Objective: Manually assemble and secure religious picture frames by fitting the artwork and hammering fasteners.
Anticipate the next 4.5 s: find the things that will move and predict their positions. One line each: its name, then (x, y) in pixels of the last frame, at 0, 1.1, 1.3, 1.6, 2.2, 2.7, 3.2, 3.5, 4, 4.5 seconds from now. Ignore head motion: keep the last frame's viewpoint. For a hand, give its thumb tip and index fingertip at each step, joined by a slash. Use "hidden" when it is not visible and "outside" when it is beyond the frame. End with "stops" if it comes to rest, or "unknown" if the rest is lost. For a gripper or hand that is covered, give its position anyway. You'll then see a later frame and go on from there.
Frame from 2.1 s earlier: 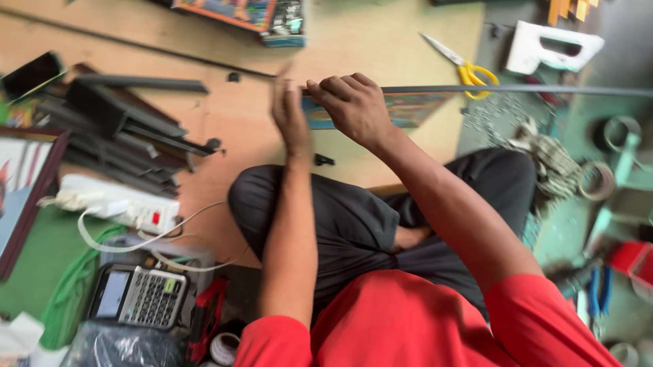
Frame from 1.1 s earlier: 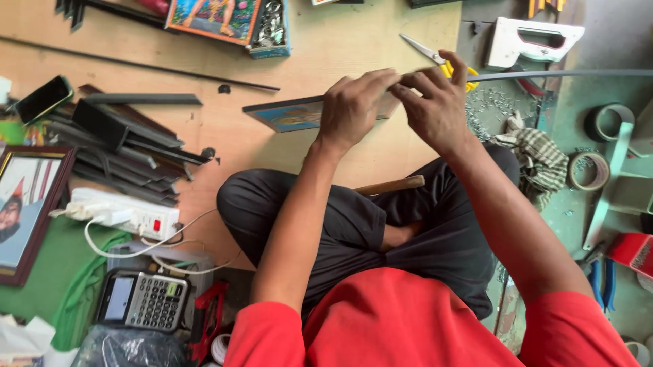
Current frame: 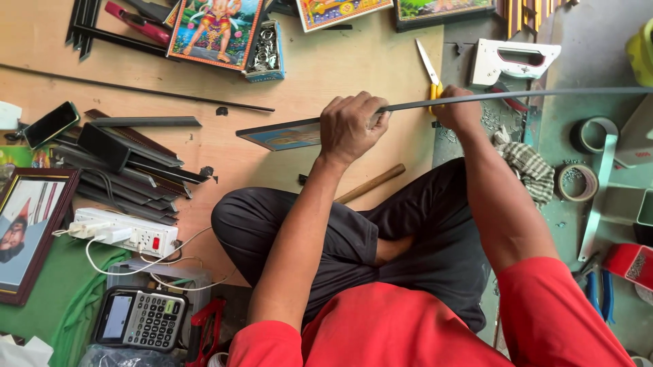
blue Hanuman picture panel: (304, 133) (302, 138) (304, 141) (302, 139) (327, 131) (330, 129) (334, 131) (337, 130) (331, 130) (329, 131)
yellow-handled scissors: (434, 84) (425, 151) (419, 112) (413, 112) stops
long black edging strip: (469, 97) hidden hidden hidden (451, 60) stops
left hand: (384, 111)/(380, 107) (378, 107)/(380, 101) (363, 102)/(375, 84) (355, 101)/(364, 71) (313, 126)/(310, 118) (315, 130)/(308, 121) (324, 126)/(320, 117) (328, 127)/(326, 121) stops
right hand: (433, 108)/(441, 99) (417, 160)/(414, 151) (425, 130)/(430, 121) (394, 113)/(391, 99) (414, 105)/(413, 98) (476, 143)/(481, 139) (482, 120)/(481, 119) (430, 104)/(428, 103) (332, 115)/(330, 111) (331, 125)/(325, 117)

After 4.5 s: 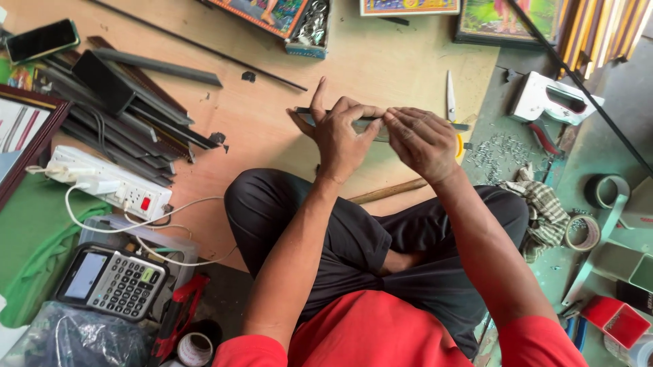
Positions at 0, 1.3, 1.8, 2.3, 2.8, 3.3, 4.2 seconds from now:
blue Hanuman picture panel: (380, 127) (392, 130) (384, 133) (389, 130) (393, 124) (401, 116) (378, 113)
wooden-handled hammer: (388, 191) (449, 127) (425, 135) (443, 135) (428, 167) (415, 165) (415, 165)
long black edging strip: (582, 90) (582, 90) (582, 90) (582, 90) (582, 90) (646, 98) (591, 79)
left hand: (383, 121)/(382, 115) (391, 122)/(388, 121) (385, 124)/(380, 113) (379, 120)/(384, 116) (385, 114)/(384, 104) (395, 107)/(386, 101) (322, 78)/(324, 84)
right hand: (389, 123)/(387, 113) (483, 176)/(486, 147) (474, 172)/(470, 148) (475, 170)/(471, 143) (462, 194)/(459, 173) (558, 49)/(575, 31) (598, 121)/(599, 80)

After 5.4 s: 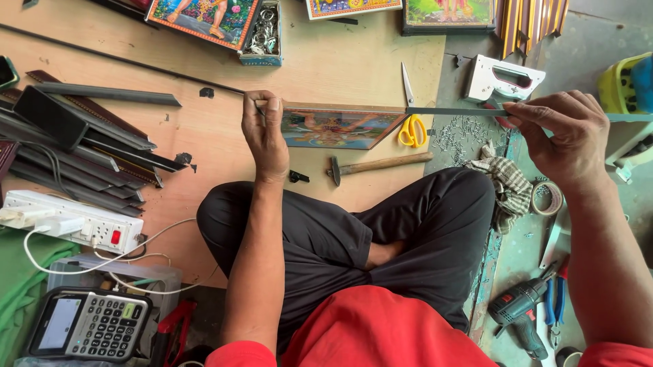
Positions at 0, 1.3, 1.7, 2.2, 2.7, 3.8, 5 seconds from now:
blue Hanuman picture panel: (332, 126) (321, 125) (358, 118) (295, 115) (291, 117) (304, 127) (340, 123)
yellow-handled scissors: (411, 115) (411, 115) (411, 115) (411, 115) (411, 110) (417, 113) (404, 128)
long black edging strip: (525, 113) (421, 109) (477, 99) (570, 82) (550, 81) hidden hidden
left hand: (272, 99)/(278, 104) (269, 102)/(269, 95) (326, 78)/(332, 48) (404, 100)/(409, 92) (393, 97)/(392, 89) (373, 83)/(400, 62) (326, 120)/(312, 106)
right hand: (512, 114)/(510, 109) (369, 101)/(363, 98) (385, 96)/(376, 93) (418, 130)/(424, 115) (407, 129)/(414, 125) (415, 136)/(422, 130) (451, 130)/(458, 119)

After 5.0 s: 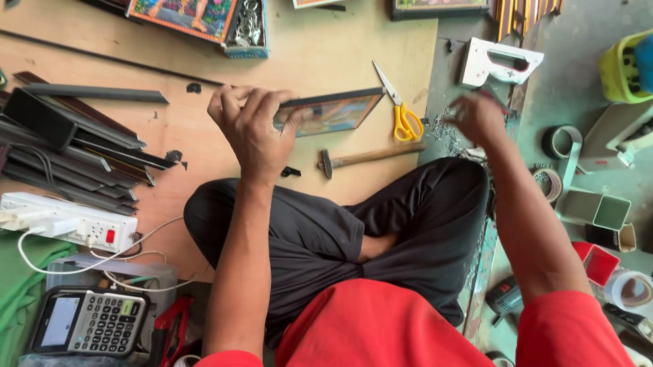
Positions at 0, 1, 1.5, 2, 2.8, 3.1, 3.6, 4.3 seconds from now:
blue Hanuman picture panel: (321, 112) (342, 106) (336, 109) (330, 112) (329, 114) (342, 107) (345, 108) (347, 110)
wooden-handled hammer: (367, 156) (367, 156) (367, 156) (367, 156) (367, 156) (355, 156) (369, 186) (384, 180)
left hand: (307, 109)/(292, 96) (331, 93)/(322, 85) (330, 96)/(320, 88) (331, 97)/(323, 89) (333, 96)/(326, 90) (331, 95)/(324, 93) (336, 95)/(327, 93) (337, 99)/(331, 98)
right hand: (443, 116)/(451, 105) (473, 97)/(473, 95) (368, 85)/(371, 84) (339, 90)/(342, 88) (342, 99)/(327, 90) (367, 158)/(350, 139) (399, 168)/(389, 155) (399, 192)/(393, 175)

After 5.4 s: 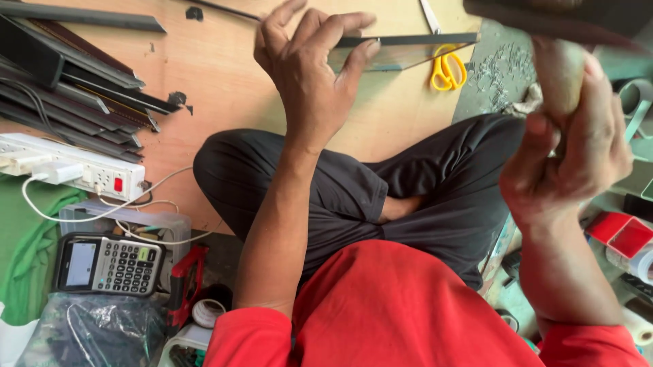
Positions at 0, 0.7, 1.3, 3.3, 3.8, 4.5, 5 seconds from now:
blue Hanuman picture panel: (393, 53) (376, 60) outside outside stops
pink and yellow deity picture panel: hidden hidden outside (294, 62) (348, 73) (371, 75) (354, 78)
wooden-handled hammer: (559, 66) (431, 47) (371, 109) stops
long black edging strip: hidden hidden hidden hidden hidden (526, 74) (500, 86)
left hand: (379, 42)/(371, 24) (369, 61)/(362, 31) outside (181, 25)/(197, 38) (246, 26)/(253, 7) (334, 43)/(356, 36) (326, 43)/(325, 40)
right hand: (550, 120)/(556, 76) (472, 94)/(465, 49) (377, 61)/(383, 52) unknown

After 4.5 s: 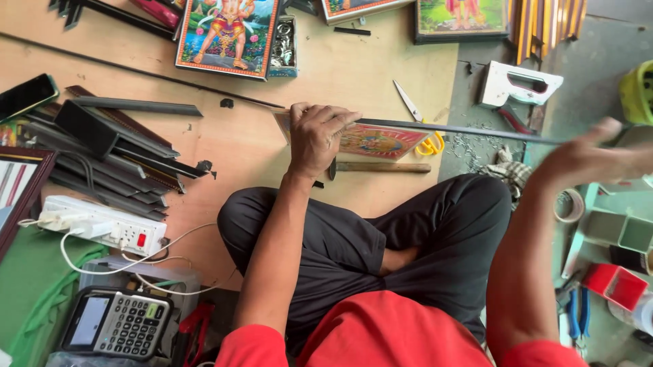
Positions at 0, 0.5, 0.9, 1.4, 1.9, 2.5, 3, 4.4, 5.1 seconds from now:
pink and yellow deity picture panel: (372, 141) (359, 143) (352, 143) (319, 139) (346, 138) (315, 131) (310, 129) (317, 128) (348, 130)
long black edging strip: (500, 134) (473, 142) (458, 140) (432, 135) (480, 132) (502, 99) (491, 95) (571, 120) (571, 120)
left hand: (342, 119)/(358, 114) (336, 120)/(336, 117) (331, 121)/(280, 99) (269, 115)/(262, 107) (268, 120)/(267, 118) (408, 113)/(411, 95) (406, 106)/(404, 101) (396, 104)/(403, 70) (335, 123)/(330, 116)
right hand: (596, 131)/(637, 141) (392, 134)/(378, 120) (381, 135)/(359, 124) (327, 131)/(307, 116) (415, 129)/(401, 123) (422, 123)/(409, 115) (418, 141)/(430, 131) (418, 120)/(429, 96) (457, 117)/(470, 103)

